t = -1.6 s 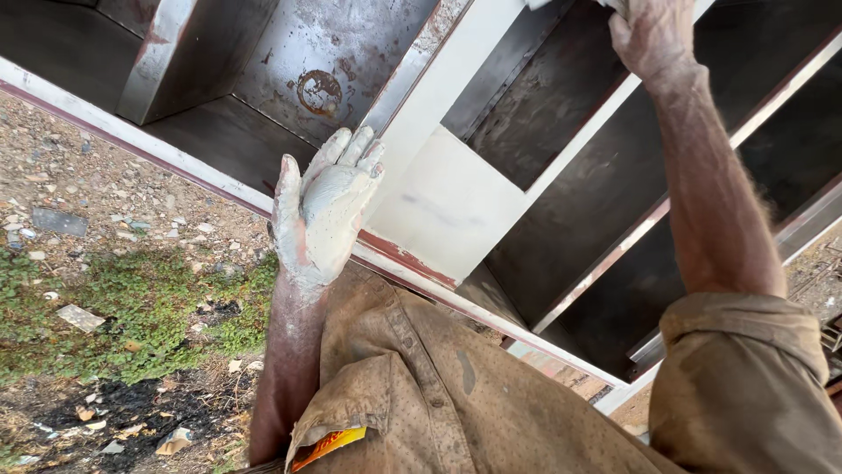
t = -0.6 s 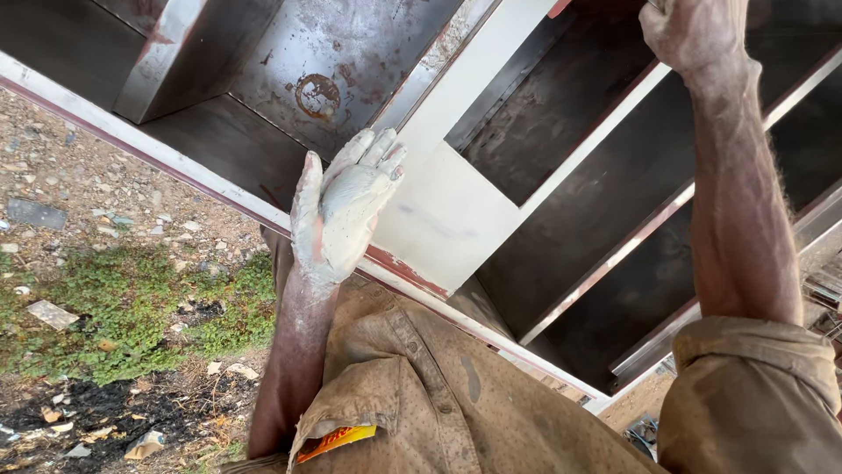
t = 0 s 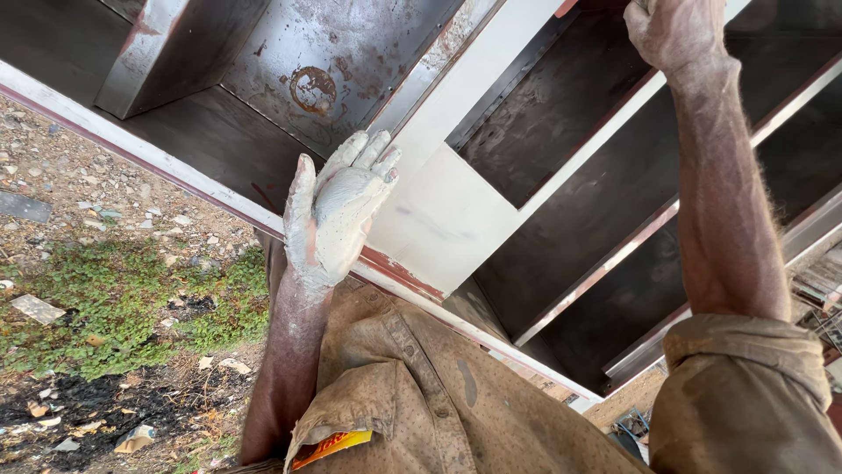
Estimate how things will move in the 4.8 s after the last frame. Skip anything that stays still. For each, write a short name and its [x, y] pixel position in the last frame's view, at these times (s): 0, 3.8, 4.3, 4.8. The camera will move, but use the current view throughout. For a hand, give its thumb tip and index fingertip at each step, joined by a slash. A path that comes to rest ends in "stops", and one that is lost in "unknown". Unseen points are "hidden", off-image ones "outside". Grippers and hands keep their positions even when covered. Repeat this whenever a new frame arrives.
lump of pale putty: [345, 207] [349, 191] [348, 189] [367, 189]
left hand: [299, 159]/[364, 136] [302, 141]/[367, 121] [302, 142]/[365, 124] [327, 138]/[387, 125]
right hand: [655, 9]/[657, 20] outside outside outside

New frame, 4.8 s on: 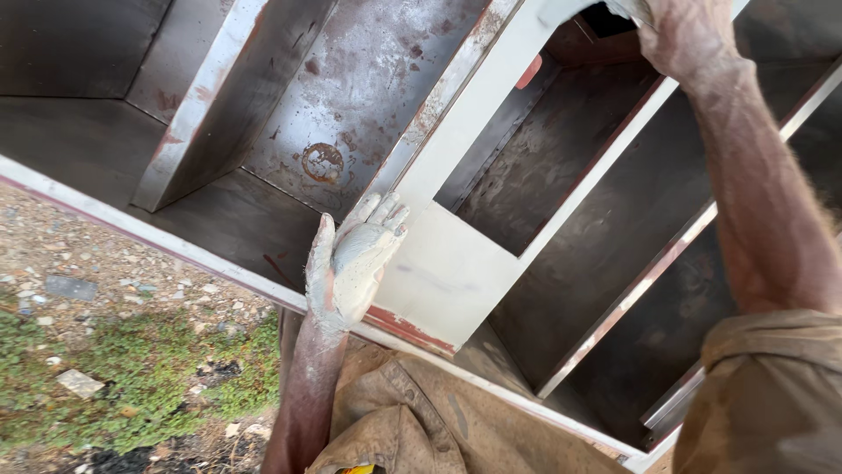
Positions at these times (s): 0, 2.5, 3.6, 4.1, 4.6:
wide putty scraper: [608, 7] [625, 75] [456, 235] [444, 183] [653, 47]
lump of pale putty: [360, 258] [350, 264] [286, 243] [252, 315] [341, 240]
left hand: [320, 217]/[376, 198] [308, 217]/[367, 188] [201, 244]/[268, 182] [150, 327]/[231, 237] [267, 206]/[342, 161]
right hand: [647, 24]/[643, 4] [699, 79]/[684, 54] [514, 275]/[478, 239] [509, 195]/[465, 171] [636, 67]/[658, 9]

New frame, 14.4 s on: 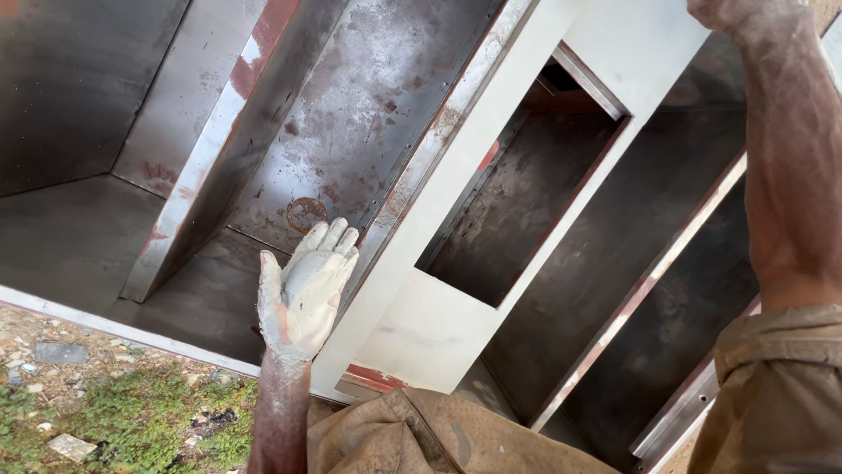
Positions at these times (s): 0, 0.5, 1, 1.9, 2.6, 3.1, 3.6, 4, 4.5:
wide putty scraper: hidden hidden [671, 21] [476, 269] [411, 335] [394, 262] [423, 261] [447, 261] [534, 416]
lump of pale putty: [312, 280] [322, 280] [332, 280] [401, 278] [218, 394] [194, 437] [213, 339] [351, 282] [177, 403]

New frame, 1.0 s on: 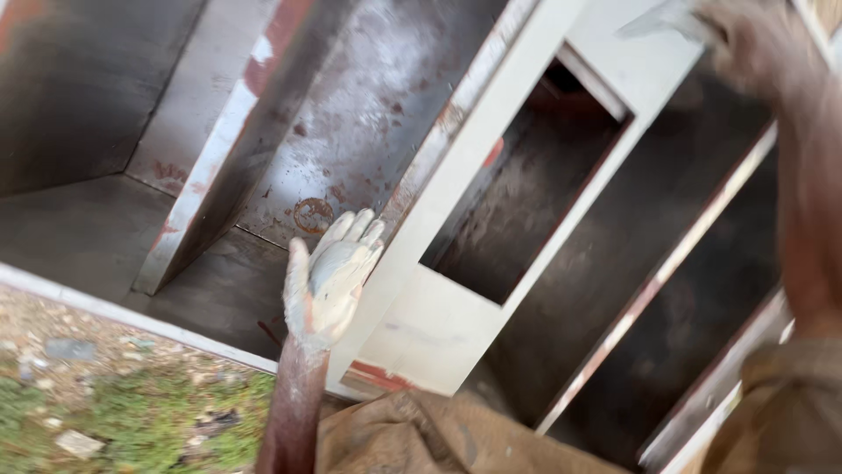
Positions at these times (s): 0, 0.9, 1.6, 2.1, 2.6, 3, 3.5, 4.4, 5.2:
wide putty scraper: [674, 20] [480, 263] [416, 330] [399, 257] [428, 257] [452, 256] [538, 412] [281, 401] [43, 374]
lump of pale putty: [338, 274] [406, 268] [226, 383] [201, 426] [222, 329] [356, 275] [185, 393] hidden hidden
left hand: [293, 241]/[354, 214] [298, 263]/[402, 186] [94, 416]/[217, 306] [83, 468]/[188, 346] [117, 337]/[214, 252] [280, 233]/[364, 222] [172, 344]/[233, 294] outside outside
right hand: [722, 29]/outside [511, 312]/[500, 268] [471, 346]/[439, 330] [455, 266]/[409, 250] unknown

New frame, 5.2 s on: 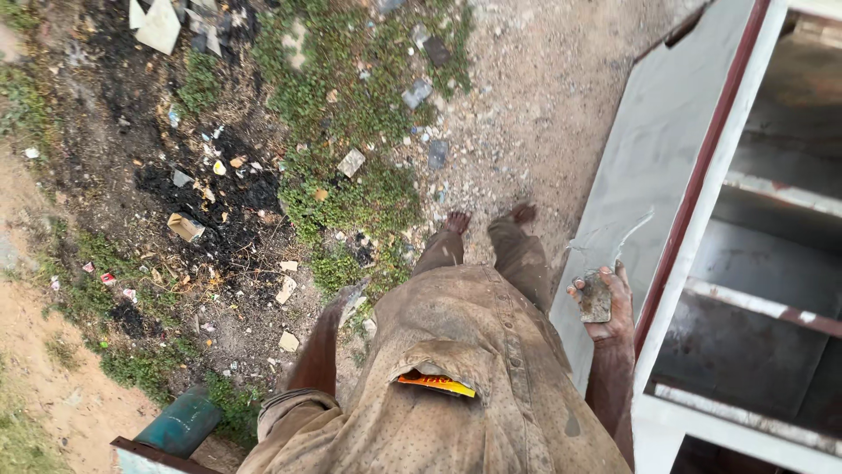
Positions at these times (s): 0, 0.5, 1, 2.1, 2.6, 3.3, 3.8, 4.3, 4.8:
wide putty scraper: [601, 261] [692, 93] outside outside outside outside outside outside outside
left hand: [363, 271]/[367, 283] [397, 167]/[412, 185] outside outside outside outside outside outside outside
right hand: [604, 275]/[611, 265] [721, 82]/[715, 87] outside outside outside outside outside outside outside

